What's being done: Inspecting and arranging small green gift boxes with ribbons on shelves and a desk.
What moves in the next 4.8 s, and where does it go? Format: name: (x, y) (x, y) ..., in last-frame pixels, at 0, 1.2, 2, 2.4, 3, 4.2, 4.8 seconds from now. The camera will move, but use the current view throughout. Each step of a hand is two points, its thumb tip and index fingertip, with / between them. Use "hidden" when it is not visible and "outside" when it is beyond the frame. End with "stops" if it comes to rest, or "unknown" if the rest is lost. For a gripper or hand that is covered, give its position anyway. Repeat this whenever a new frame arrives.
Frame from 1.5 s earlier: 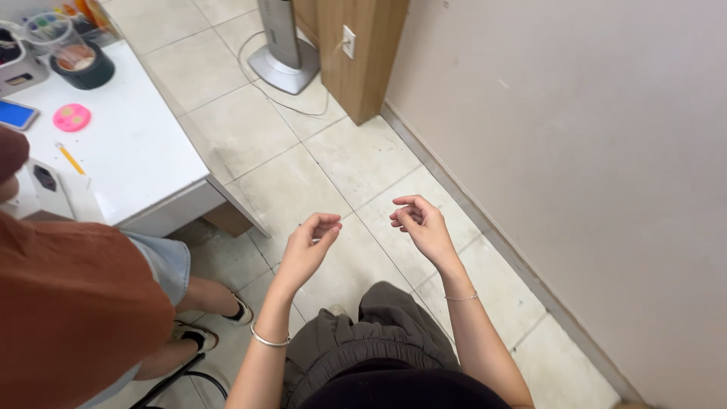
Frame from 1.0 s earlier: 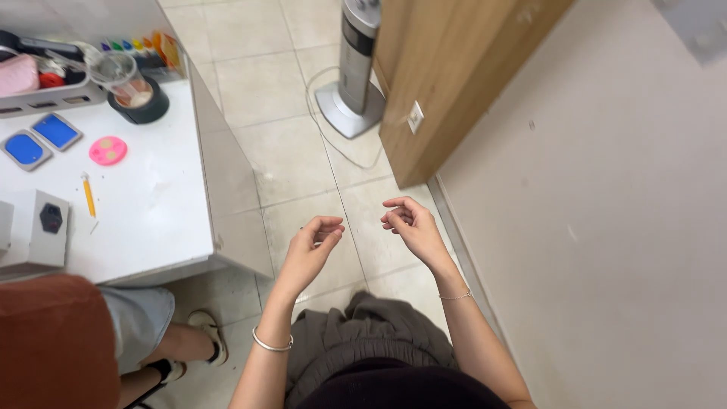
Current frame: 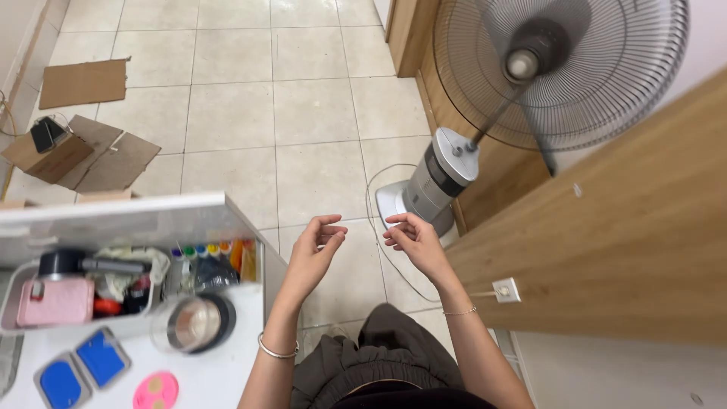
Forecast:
left hand: (340, 234)/(339, 219) outside outside outside outside outside outside
right hand: (393, 228)/(388, 222) outside outside outside outside outside outside

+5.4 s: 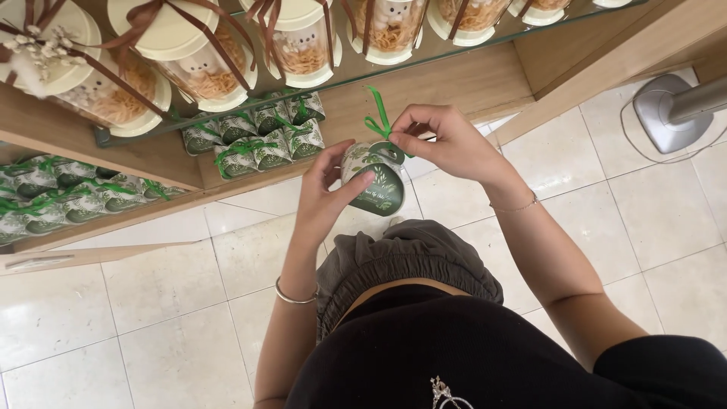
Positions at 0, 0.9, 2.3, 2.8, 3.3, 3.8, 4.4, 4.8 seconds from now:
small green and white gift box with green ribbon: (374, 178) (391, 180) (396, 167) (394, 162) (388, 155) (391, 171) (402, 171) (408, 167)
left hand: (371, 178)/(355, 143) (391, 186)/(361, 146) (380, 171)/(363, 144) (374, 163)/(357, 143) (365, 160)/(352, 139) (392, 145)/(378, 124) (371, 124)/(380, 125) (377, 136)/(359, 111)
right hand: (393, 142)/(392, 140) (408, 161)/(408, 154) (415, 137)/(413, 101) (416, 148)/(412, 141) (409, 172)/(397, 130) (408, 192)/(403, 143) (417, 193)/(410, 139) (416, 189)/(413, 139)

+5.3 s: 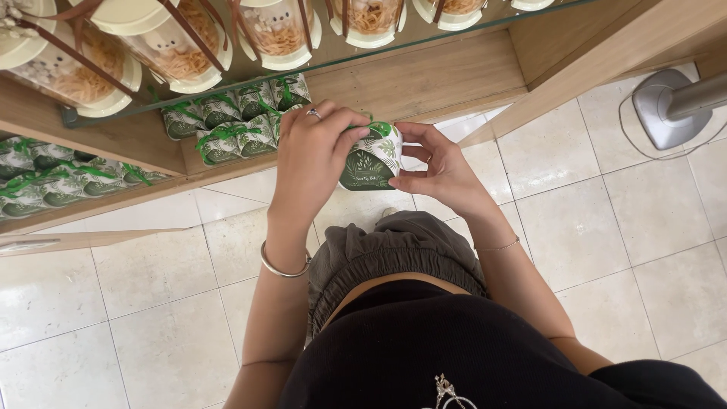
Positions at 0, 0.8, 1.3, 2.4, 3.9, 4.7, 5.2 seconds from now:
small green and white gift box with green ribbon: (370, 158) (371, 157) (371, 159) (376, 147) (373, 151) (379, 138) (389, 142)
left hand: (366, 130)/(362, 124) (368, 121)/(366, 92) (368, 116)/(375, 96) (377, 140)/(383, 82) (354, 96)/(355, 88) (368, 155)/(353, 118) (413, 203)/(360, 132)
right hand: (393, 183)/(394, 129) (399, 183)/(396, 125) (399, 182)/(394, 130) (403, 172)/(408, 118) (395, 176)/(403, 118) (425, 135)/(401, 130) (406, 149)/(397, 124)

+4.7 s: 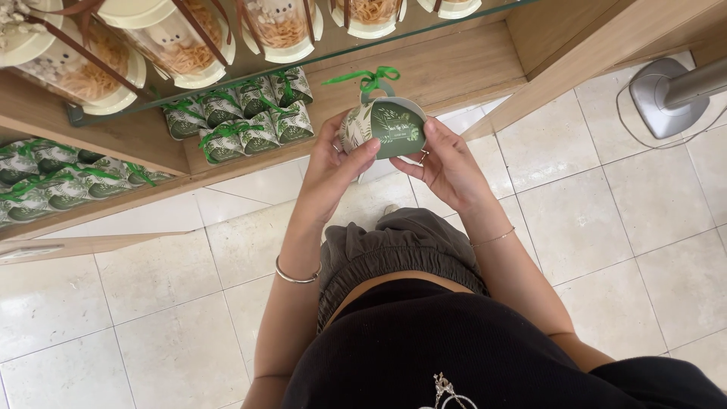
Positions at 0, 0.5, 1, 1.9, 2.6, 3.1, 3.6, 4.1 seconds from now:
small green and white gift box with green ribbon: (384, 128) (395, 131) (381, 169) (526, 255) outside outside outside outside
left hand: (374, 145)/(357, 110) (421, 191)/(368, 120) (358, 193)/(334, 134) (526, 261)/(507, 217) outside outside outside outside
right hand: (430, 124)/(405, 121) (412, 138)/(400, 115) (425, 144)/(372, 142) (536, 278)/(552, 243) outside outside outside outside

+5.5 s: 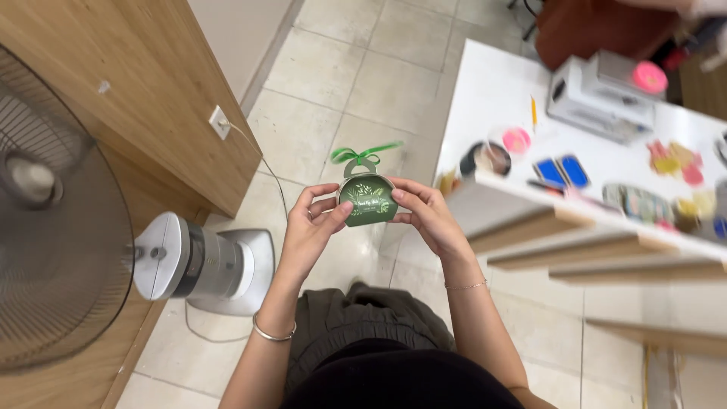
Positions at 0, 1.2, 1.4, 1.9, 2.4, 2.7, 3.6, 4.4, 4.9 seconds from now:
small green and white gift box with green ribbon: (367, 199) outside outside outside outside outside outside outside outside
left hand: (347, 205)/(336, 188) outside outside outside outside outside outside outside outside
right hand: (398, 188)/(382, 180) outside outside outside outside outside outside outside outside

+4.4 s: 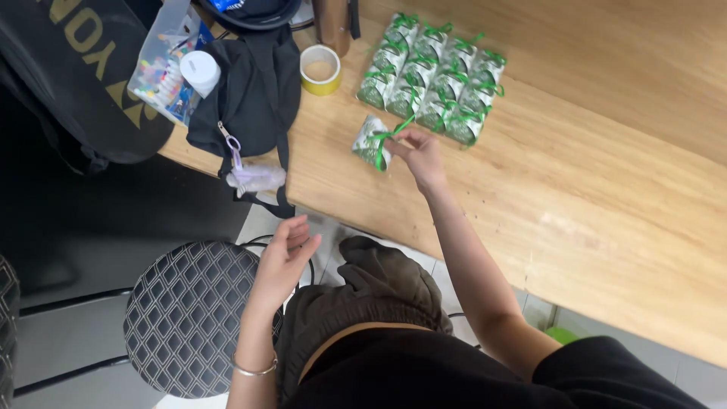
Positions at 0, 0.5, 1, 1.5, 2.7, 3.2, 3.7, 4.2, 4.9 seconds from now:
small green and white gift box with green ribbon: (373, 143) (362, 115) (362, 116) (361, 115) hidden hidden hidden hidden hidden
left hand: (318, 239)/(304, 217) (303, 213)/(290, 202) (314, 208)/(301, 199) (311, 215)/(298, 209) outside outside outside outside outside
right hand: (388, 146)/(390, 143) (368, 116)/(377, 111) (369, 115)/(376, 108) (369, 115)/(375, 98) outside outside outside outside outside

